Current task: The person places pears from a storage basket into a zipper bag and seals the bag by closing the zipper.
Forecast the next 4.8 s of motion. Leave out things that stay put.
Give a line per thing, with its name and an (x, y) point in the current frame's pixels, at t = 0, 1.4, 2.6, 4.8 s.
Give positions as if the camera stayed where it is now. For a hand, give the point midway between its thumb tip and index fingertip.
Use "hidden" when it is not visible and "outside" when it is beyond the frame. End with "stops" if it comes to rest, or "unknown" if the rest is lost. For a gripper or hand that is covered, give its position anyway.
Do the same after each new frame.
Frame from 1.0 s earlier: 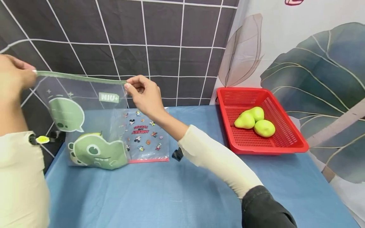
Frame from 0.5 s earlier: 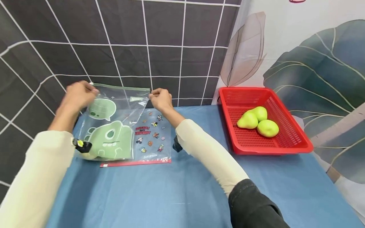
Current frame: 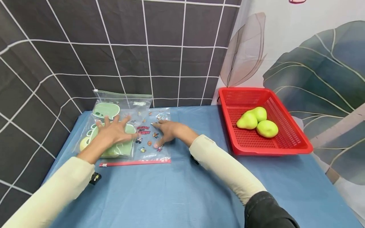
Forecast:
green dinosaur zipper bag with fruit: (114, 125) (111, 128) (107, 129) (107, 129)
clear cartoon bag with red zipper: (144, 136) (179, 143) (179, 140) (179, 140)
left hand: (135, 124) (128, 130) (185, 176) (182, 170)
right hand: (155, 133) (194, 143) (226, 130) (270, 129)

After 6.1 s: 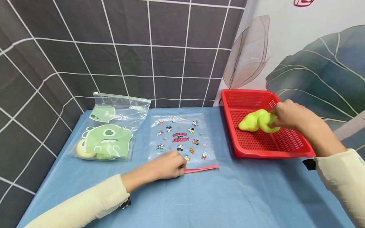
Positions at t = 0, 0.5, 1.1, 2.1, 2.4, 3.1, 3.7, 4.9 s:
clear cartoon bag with red zipper: (181, 140) (180, 133) (175, 129) (183, 130) (181, 125) (178, 122) (178, 122) (184, 120)
green pear: (269, 123) (248, 106) (227, 99) (200, 76) (200, 83) (200, 92) (195, 99) (183, 127)
left hand: (185, 173) (187, 148) (185, 117) (192, 93) (190, 90) (188, 88) (189, 87) (178, 90)
right hand: (275, 123) (256, 107) (235, 99) (211, 76) (210, 82) (206, 91) (200, 97) (233, 89)

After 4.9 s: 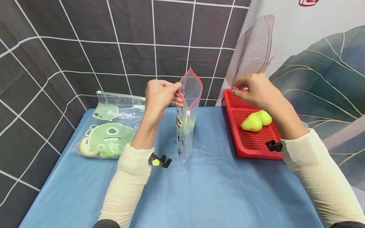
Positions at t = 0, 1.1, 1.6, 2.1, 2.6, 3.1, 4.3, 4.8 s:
green pear: (252, 123) (252, 123) (253, 124) (253, 124) (253, 125) (254, 121) (248, 92) (238, 78)
right hand: (236, 89) (258, 113) (257, 117) (255, 118) (256, 119) (258, 116) (254, 90) (243, 76)

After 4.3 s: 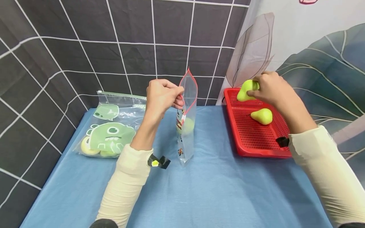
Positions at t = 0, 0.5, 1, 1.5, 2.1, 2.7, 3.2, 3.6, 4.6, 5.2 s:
green pear: (248, 91) (238, 76) (220, 62) (202, 65) (196, 92) (186, 139) stops
right hand: (255, 89) (243, 74) (228, 62) (207, 65) (199, 90) (200, 89) (207, 88) (218, 87) (252, 97) (262, 105)

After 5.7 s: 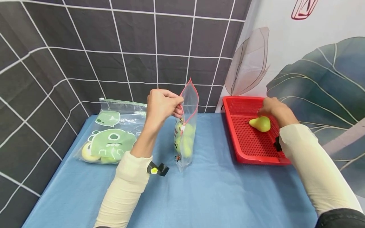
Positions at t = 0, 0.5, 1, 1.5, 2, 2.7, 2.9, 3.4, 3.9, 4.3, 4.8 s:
green pear: (261, 124) (261, 124) (261, 124) (260, 124) (259, 119) (251, 103) (247, 97) (240, 88) (234, 78) (224, 74) (214, 70)
right hand: (266, 113) (267, 117) (266, 120) (264, 119) (264, 115) (257, 102) (254, 96) (247, 88) (240, 78) (231, 72) (221, 70)

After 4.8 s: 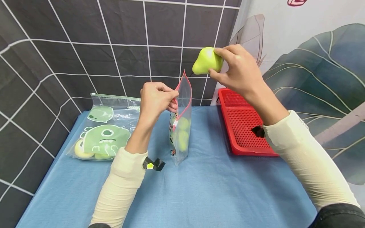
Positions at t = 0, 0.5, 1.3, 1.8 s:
green pear: (208, 61) (197, 71) (190, 96) (182, 121)
right hand: (215, 60) (204, 70) (197, 93) (195, 93)

